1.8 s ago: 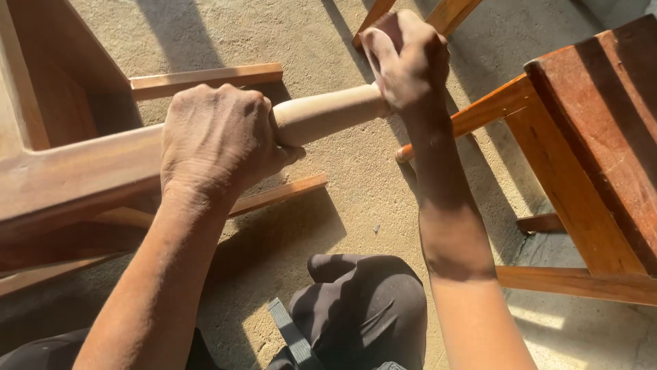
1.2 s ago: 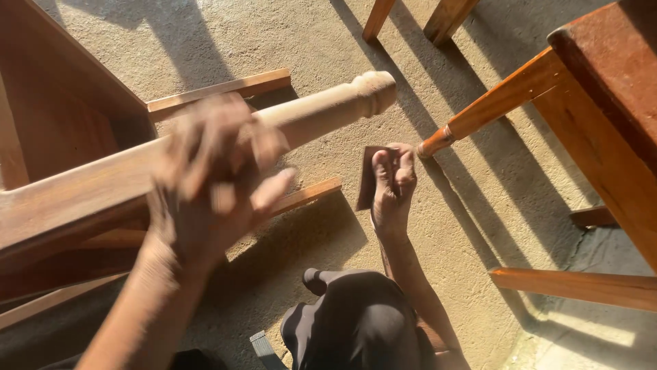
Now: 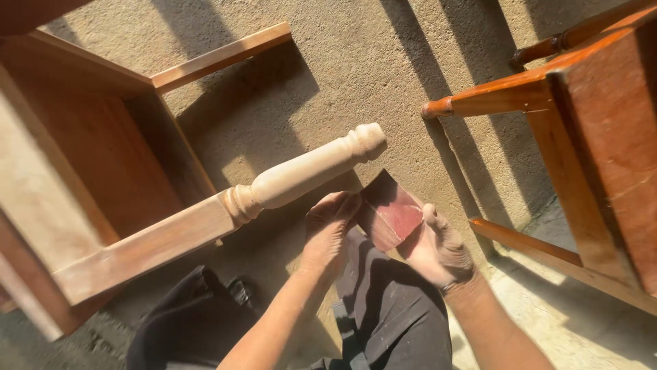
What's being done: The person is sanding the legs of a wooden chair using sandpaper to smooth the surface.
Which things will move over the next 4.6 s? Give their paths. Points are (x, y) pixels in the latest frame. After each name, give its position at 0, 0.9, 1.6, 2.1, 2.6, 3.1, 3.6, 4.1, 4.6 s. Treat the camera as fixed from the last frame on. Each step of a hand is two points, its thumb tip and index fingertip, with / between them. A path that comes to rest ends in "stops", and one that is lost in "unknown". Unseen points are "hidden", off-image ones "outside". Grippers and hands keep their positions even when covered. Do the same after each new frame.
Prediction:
folded piece of reddish sandpaper: (389, 211) (415, 101) (328, 115) (350, 100) (361, 97) (385, 125) (332, 100) (348, 97) (353, 103)
left hand: (356, 202)/(359, 200) (261, 206)/(216, 183) (258, 207)/(210, 192) (254, 202)/(209, 185) (255, 209)/(209, 195) (255, 207)/(207, 195) (250, 207)/(203, 200) stops
right hand: (447, 236)/(379, 193) (422, 119)/(408, 87) (324, 121)/(325, 103) (340, 100)/(347, 80) (366, 97)/(389, 120) (378, 115)/(384, 119) (324, 104)/(346, 97) (342, 110)/(356, 92) (344, 112)/(368, 109)

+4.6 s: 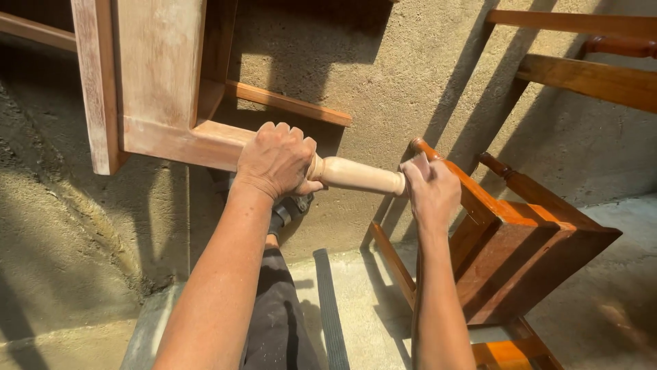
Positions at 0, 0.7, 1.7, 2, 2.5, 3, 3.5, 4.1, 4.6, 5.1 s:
folded piece of reddish sandpaper: (417, 168) (419, 169) (407, 167) (407, 172) (401, 165) (402, 172) (423, 187) (420, 203) (411, 161) (380, 179)
right hand: (408, 167)/(421, 179) (409, 167)/(419, 174) (409, 162)/(415, 153) (409, 171)/(415, 168) (395, 163)/(403, 160) (392, 169)/(406, 176) (411, 186)/(425, 198) (416, 193)/(418, 201) (411, 156)/(415, 177) (380, 170)/(378, 186)

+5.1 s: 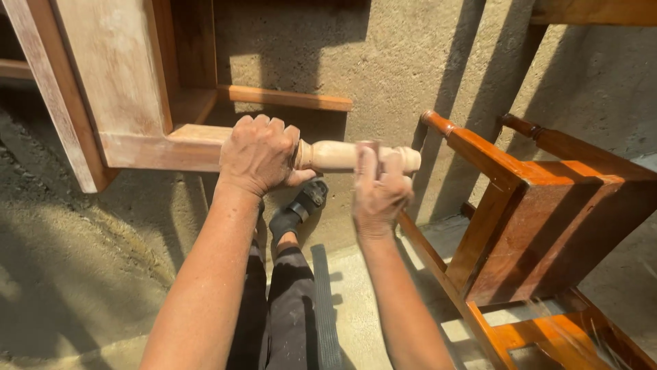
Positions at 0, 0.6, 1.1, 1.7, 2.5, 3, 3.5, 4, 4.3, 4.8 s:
folded piece of reddish sandpaper: (370, 157) (356, 162) (373, 167) (374, 162) (376, 177) (311, 165) (322, 137) (361, 140) (314, 131) (346, 145)
left hand: (311, 183)/(279, 150) (314, 179)/(279, 149) (313, 184)/(280, 154) (315, 182)/(283, 153) (315, 183)/(282, 154) (307, 180)/(287, 146) (267, 187)/(229, 142) (261, 186)/(221, 145) (260, 189)/(222, 144) (265, 187)/(223, 145)
right hand: (368, 147)/(369, 165) (349, 157)/(362, 174) (361, 162)/(368, 171) (370, 158)/(375, 168) (376, 168)/(382, 183) (369, 170)/(373, 178) (318, 131)/(336, 147) (347, 141)/(360, 148) (310, 127)/(327, 145) (342, 144)/(355, 161)

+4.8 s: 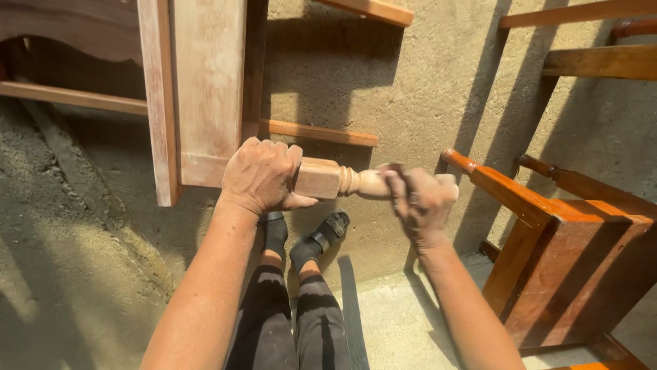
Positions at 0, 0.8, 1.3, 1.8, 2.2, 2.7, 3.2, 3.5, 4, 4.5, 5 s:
folded piece of reddish sandpaper: (392, 174) (371, 179) (418, 203) (402, 176) (429, 179) (443, 174) (442, 176) (423, 171) (445, 168) (477, 250) (462, 255)
left hand: (315, 209)/(281, 169) (316, 210)/(284, 169) (316, 209)/(285, 168) (319, 210)/(288, 168) (314, 212)/(280, 171) (328, 182)/(277, 168) (305, 123)/(288, 138) (304, 122)/(289, 137) (321, 130)/(309, 145) (461, 230)/(468, 224) (451, 234)/(447, 229)
right hand: (389, 172)/(399, 189) (372, 172)/(387, 191) (412, 192)/(421, 191) (398, 173)/(408, 183) (432, 175)/(442, 171) (444, 167)/(455, 163) (445, 168)/(454, 145) (432, 172)/(441, 151) (455, 170)/(457, 160) (477, 241)/(470, 241) (462, 244)/(456, 246)

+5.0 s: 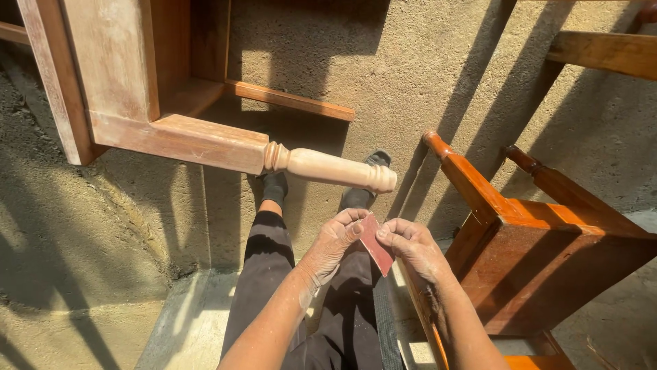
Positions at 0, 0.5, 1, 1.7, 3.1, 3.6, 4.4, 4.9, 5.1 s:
folded piece of reddish sandpaper: (377, 245) (372, 225) (306, 170) (300, 151) (311, 156) (301, 147) (312, 157) (341, 161) (314, 152)
left hand: (360, 224)/(371, 217) (350, 217)/(352, 237) (166, 127)/(163, 149) (155, 115)/(158, 163) (161, 111)/(157, 163) (163, 116)/(157, 172) (164, 117)/(157, 170) (193, 115)/(157, 168) (196, 114)/(158, 163)
right hand: (381, 234)/(378, 235) (366, 238)/(356, 211) (314, 168)/(292, 150) (298, 164)/(290, 146) (289, 163)/(293, 148) (284, 159)/(288, 138) (330, 179)/(321, 155) (350, 183)/(338, 163) (328, 163)/(322, 155)

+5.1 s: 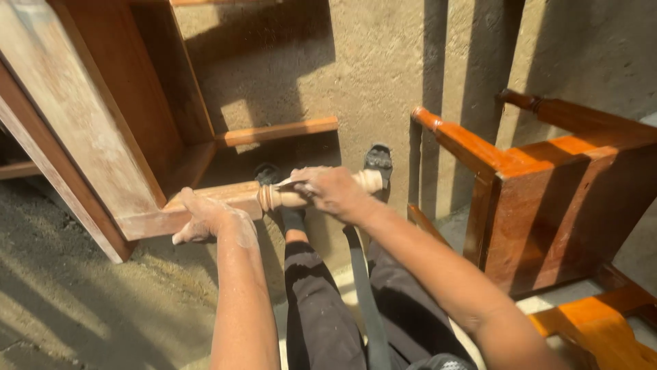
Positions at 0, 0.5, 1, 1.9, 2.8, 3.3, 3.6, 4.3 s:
folded piece of reddish sandpaper: (294, 184) (319, 186) (270, 185) (334, 180) (286, 187) (354, 199) (352, 201) (358, 170)
right hand: (309, 190)/(302, 184) (324, 203)/(311, 191) (277, 196)/(267, 181) (339, 188)/(340, 181) (299, 207)/(288, 178) (351, 205)/(342, 188) (357, 203)/(340, 193) (363, 178)/(358, 161)

